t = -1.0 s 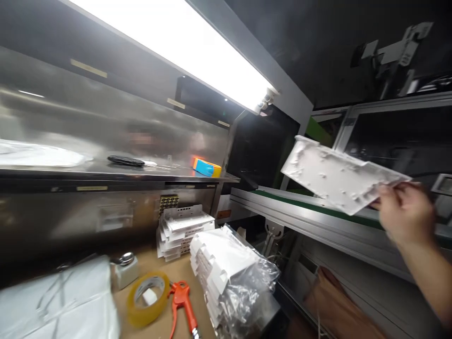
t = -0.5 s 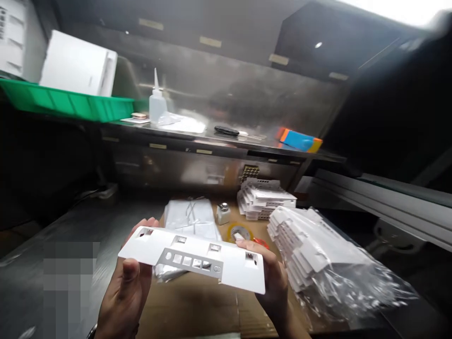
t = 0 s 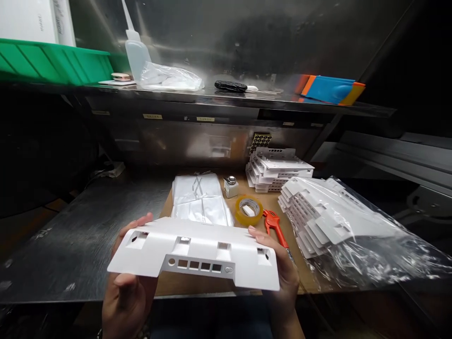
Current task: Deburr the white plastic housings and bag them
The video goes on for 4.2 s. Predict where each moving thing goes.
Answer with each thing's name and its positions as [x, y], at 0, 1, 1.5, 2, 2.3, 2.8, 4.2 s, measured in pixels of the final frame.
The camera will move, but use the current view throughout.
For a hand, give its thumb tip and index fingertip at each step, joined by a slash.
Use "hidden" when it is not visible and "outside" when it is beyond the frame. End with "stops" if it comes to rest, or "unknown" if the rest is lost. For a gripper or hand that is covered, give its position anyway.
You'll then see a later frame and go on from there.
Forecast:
white plastic router housing: [194, 252] [234, 260] [208, 248] [181, 241] [166, 237] [187, 241] [198, 245]
small white wiping pad: [249, 211] [249, 211] [247, 210] [246, 209] [253, 199] [191, 263] [271, 246]
left hand: [121, 269]/[144, 221] [138, 311]/[151, 240] [153, 238]/[180, 224] unknown
right hand: [255, 258]/[258, 241] [282, 267]/[275, 246] [269, 248]/[264, 232] [246, 209]/[251, 209] [250, 202]/[252, 200] [194, 267]/[195, 259] [267, 245]/[265, 237]

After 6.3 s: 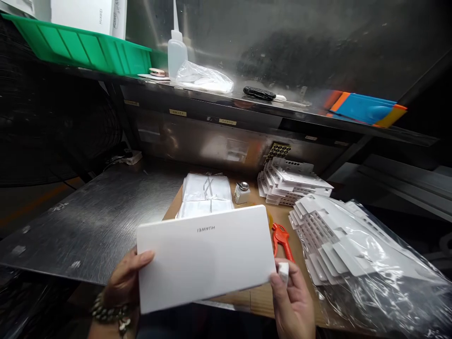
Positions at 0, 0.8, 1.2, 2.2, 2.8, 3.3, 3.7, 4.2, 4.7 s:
white plastic router housing: [206, 256] [215, 242] [224, 242] [210, 235] [210, 232] [185, 232] [183, 232] [194, 267] [206, 261]
small white wiping pad: [283, 271] [303, 255] [280, 261] [193, 284] [186, 286] [258, 261] [254, 255] [269, 223] [278, 222]
left hand: [161, 245]/[173, 232] [191, 264]/[201, 249] [185, 287]/[192, 248] [192, 235]/[194, 209] [184, 231]/[188, 209] [138, 240]/[143, 217] [131, 253]/[148, 209] [139, 289]/[148, 239] [169, 284]/[174, 233]
right hand: [270, 273]/[271, 263] [286, 244]/[288, 240] unknown

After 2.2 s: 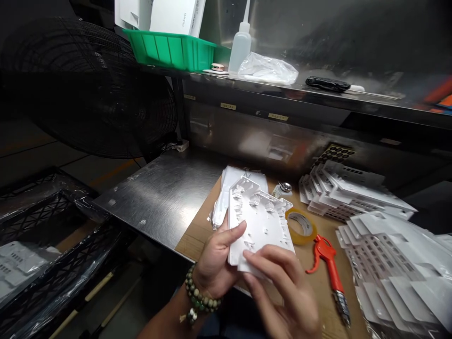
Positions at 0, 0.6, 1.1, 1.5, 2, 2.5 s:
white plastic router housing: [260, 226] [259, 223] [229, 217] [230, 217] [233, 252] [250, 249]
small white wiping pad: [249, 265] [242, 265] [311, 266] [305, 259] [333, 231] [339, 232]
left hand: [247, 221]/[242, 198] [238, 216]/[236, 197] [194, 214]/[195, 196] [192, 223]/[203, 190] [193, 254]/[195, 216] [220, 258]/[219, 216]
right hand: [253, 274]/[246, 257] [257, 273]/[250, 260] [318, 275]/[317, 263] [317, 271]/[314, 259] [337, 241]/[345, 227] [334, 236]/[337, 227]

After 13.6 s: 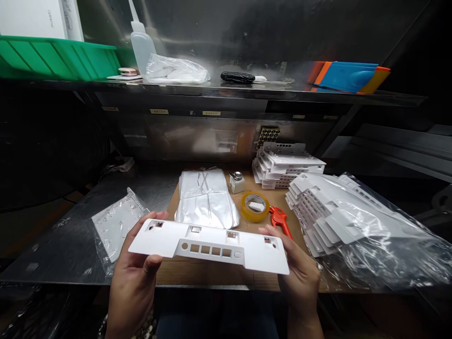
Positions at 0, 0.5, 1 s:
white plastic router housing: [209, 246] [214, 245] [224, 248]
left hand: [157, 248]/[156, 216] [162, 247]/[154, 218] [168, 267]/[154, 223]

